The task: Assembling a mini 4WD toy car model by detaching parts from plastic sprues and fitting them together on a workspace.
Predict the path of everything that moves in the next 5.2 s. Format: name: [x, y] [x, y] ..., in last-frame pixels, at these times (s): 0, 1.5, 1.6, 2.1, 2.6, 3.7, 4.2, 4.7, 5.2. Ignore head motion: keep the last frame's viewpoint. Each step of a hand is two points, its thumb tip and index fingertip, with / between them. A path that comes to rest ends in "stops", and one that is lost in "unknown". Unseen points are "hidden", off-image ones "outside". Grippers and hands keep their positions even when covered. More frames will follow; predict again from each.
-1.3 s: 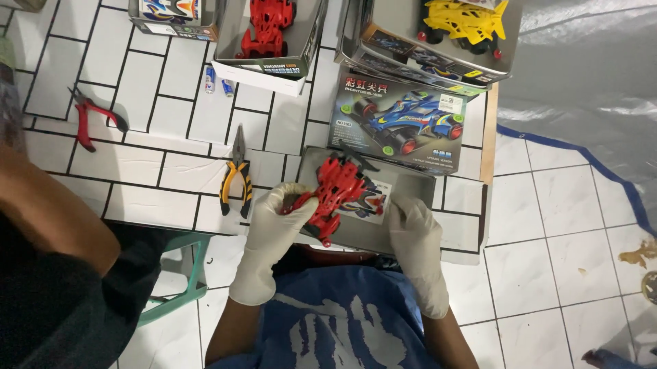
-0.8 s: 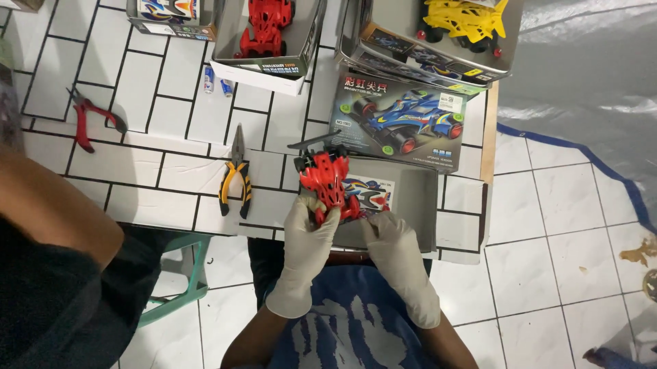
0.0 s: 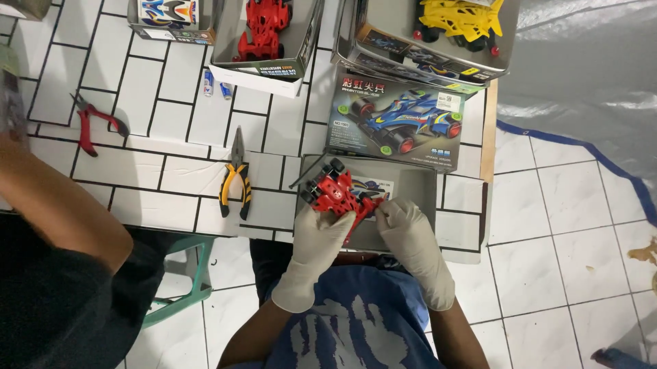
red car body shell: [341, 199] [339, 186] [338, 186] [335, 194] [334, 196] [346, 206] [348, 214] [392, 209] [382, 209]
black car chassis: [321, 177] [312, 182] [311, 181] [312, 174] [324, 178] [340, 186] [331, 194] [343, 209] [341, 209]
left hand: [352, 211]/[339, 192] [356, 196]/[334, 173] [352, 192]/[329, 169] [351, 211]/[333, 186] [338, 221]/[337, 197] [349, 220]/[351, 194] [328, 191]/[348, 190] [333, 196]/[338, 200] [336, 216]/[334, 206]
right hand: [377, 210]/[380, 214] [353, 223]/[355, 214] [352, 225]/[354, 217] [369, 207]/[373, 200] [379, 193]/[379, 188] [372, 201]/[378, 189] [352, 210]/[369, 185] [408, 213]/[415, 189] [388, 196]/[386, 188]

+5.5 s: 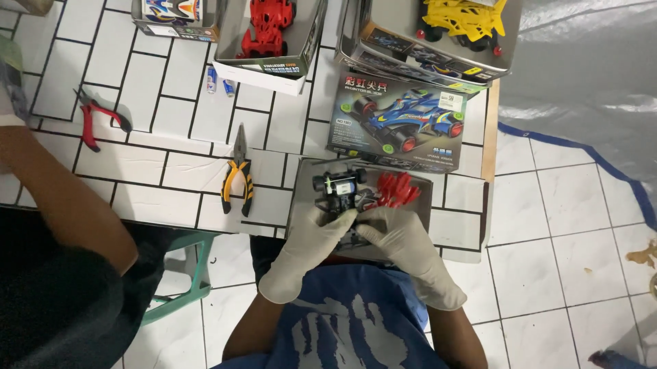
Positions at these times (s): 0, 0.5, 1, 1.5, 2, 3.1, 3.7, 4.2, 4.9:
black car chassis: [342, 203] [347, 204] [352, 210] [353, 208] [344, 208] [344, 200] [344, 199] [345, 202] [319, 193]
left hand: [348, 212]/[348, 215] [340, 199]/[330, 240] [341, 213]/[350, 217] [356, 187]/[343, 190] [331, 213]/[318, 203] [337, 190]/[332, 181] [337, 185]/[331, 181] [338, 187]/[332, 189] [311, 183]/[305, 182]
right hand: [349, 227]/[354, 217] [354, 219]/[353, 206] [345, 226]/[350, 225] [342, 229]/[348, 225] [367, 219]/[363, 208] [342, 226]/[348, 220] [338, 225]/[344, 218] [341, 230]/[346, 224] [355, 217]/[356, 209]

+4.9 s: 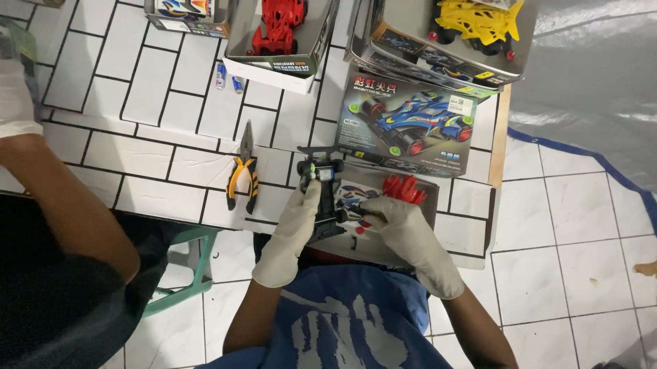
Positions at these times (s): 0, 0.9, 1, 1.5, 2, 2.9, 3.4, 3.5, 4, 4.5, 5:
black car chassis: [324, 193] [337, 202] [341, 203] [331, 202] [342, 199] [363, 185] [298, 169] [271, 167] stops
left hand: [316, 182]/[310, 181] [331, 197]/[330, 192] [335, 201]/[333, 190] [323, 192]/[316, 184] [342, 203]/[340, 202] [365, 203]/[355, 206] [355, 227]/[348, 227] [361, 222]/[357, 220] [366, 222]/[363, 206] [359, 199]/[353, 196] [366, 207]/[348, 227]
right hand: [360, 218]/[361, 210] [340, 227]/[343, 220] [338, 224]/[344, 221] [366, 213]/[364, 203] [370, 215]/[374, 206] [376, 213]/[378, 213] [328, 161]/[342, 163] [299, 145]/[313, 148] [268, 131]/[280, 132] [354, 193]/[363, 199] [357, 235]/[358, 237]

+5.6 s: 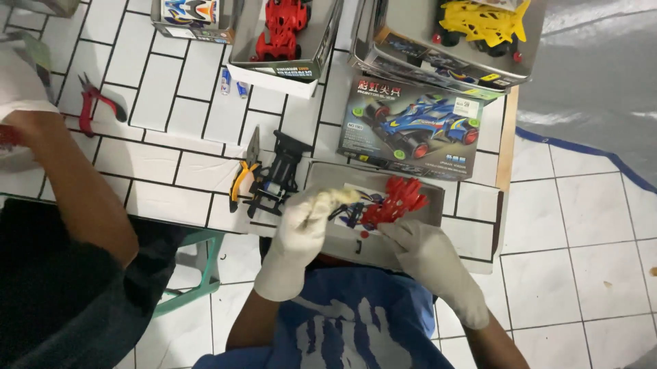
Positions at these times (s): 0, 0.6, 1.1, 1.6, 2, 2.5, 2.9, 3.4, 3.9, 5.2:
black rubber tire: hidden hidden hidden hidden hidden hidden [369, 240] [354, 245] stops
left hand: [327, 209]/[332, 220] [356, 214]/[366, 198] [364, 224]/[374, 210] [384, 231]/[384, 213] [387, 217]/[379, 204] [377, 218]/[372, 211] [352, 211]/[347, 194] [324, 216]/[327, 201] [345, 223]/[338, 221] [352, 221]/[345, 205]
right hand: [395, 241]/[384, 226] [374, 228]/[380, 218] [378, 229]/[381, 222] [381, 226]/[390, 225] [380, 221]/[388, 221] [388, 227]/[393, 227] [390, 242]/[386, 241] [383, 243]/[376, 236] [378, 236]/[375, 225] [380, 230]/[382, 227]

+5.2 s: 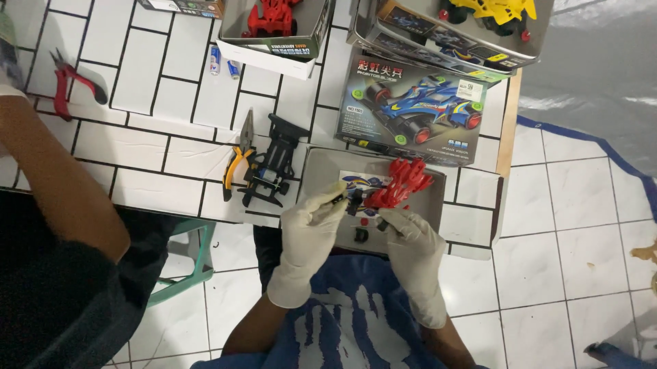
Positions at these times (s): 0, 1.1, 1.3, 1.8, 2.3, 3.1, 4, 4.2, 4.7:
red car body shell: [400, 184] [389, 204] [388, 205] [384, 189] [382, 185] [406, 189] stops
black car chassis: [275, 161] [275, 161] [275, 161] [275, 161] [275, 151] [334, 174] [348, 200] [381, 192] [355, 222]
black wheel with red hub: [382, 224] [362, 221] stops
left hand: [354, 211]/[347, 194] [364, 214]/[352, 200] [366, 255]/[349, 209] [373, 245]/[345, 203] [287, 186]/[244, 148] [340, 194]/[315, 161] [375, 188]/[367, 194] [394, 269]/[380, 226] [384, 190]/[378, 190]
right hand: [380, 219]/[384, 216] [412, 195]/[417, 181] [417, 209]/[421, 187] [390, 211]/[404, 189] [399, 195]/[398, 179] [365, 227]/[371, 194] [367, 198]/[368, 199] [403, 194]/[404, 198] [360, 210]/[381, 174]

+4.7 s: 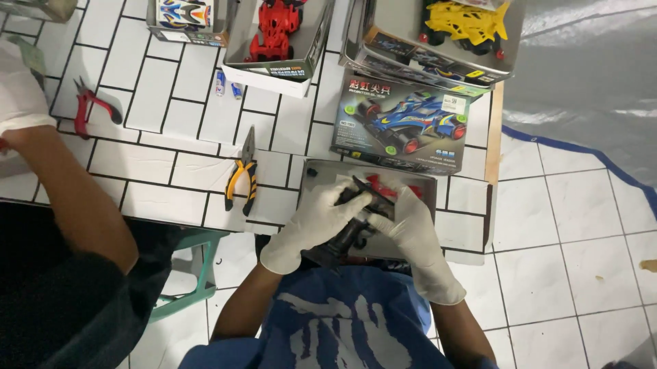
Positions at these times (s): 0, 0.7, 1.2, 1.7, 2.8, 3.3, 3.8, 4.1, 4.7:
black car chassis: [347, 228] [338, 234] [344, 239] [325, 219] [382, 221] [374, 221] [347, 200] [347, 200] [357, 205]
metal axle with black wheel: hidden hidden hidden [326, 205] [310, 206] [332, 207] hidden hidden hidden
left hand: [372, 196]/[367, 196] [352, 218]/[356, 213] [364, 206]/[351, 234] [335, 190]/[332, 207] [328, 190]/[322, 220] [345, 205]/[335, 197] [363, 223]/[351, 231] [313, 203]/[323, 200] [362, 220]/[341, 219]
right hand: [351, 216]/[371, 183] [372, 218]/[360, 212] [355, 226]/[368, 222] [387, 225]/[390, 211] [388, 197]/[389, 211] [378, 199]/[385, 193] [362, 235]/[360, 237] [410, 238]/[401, 229] [368, 229]/[378, 222]

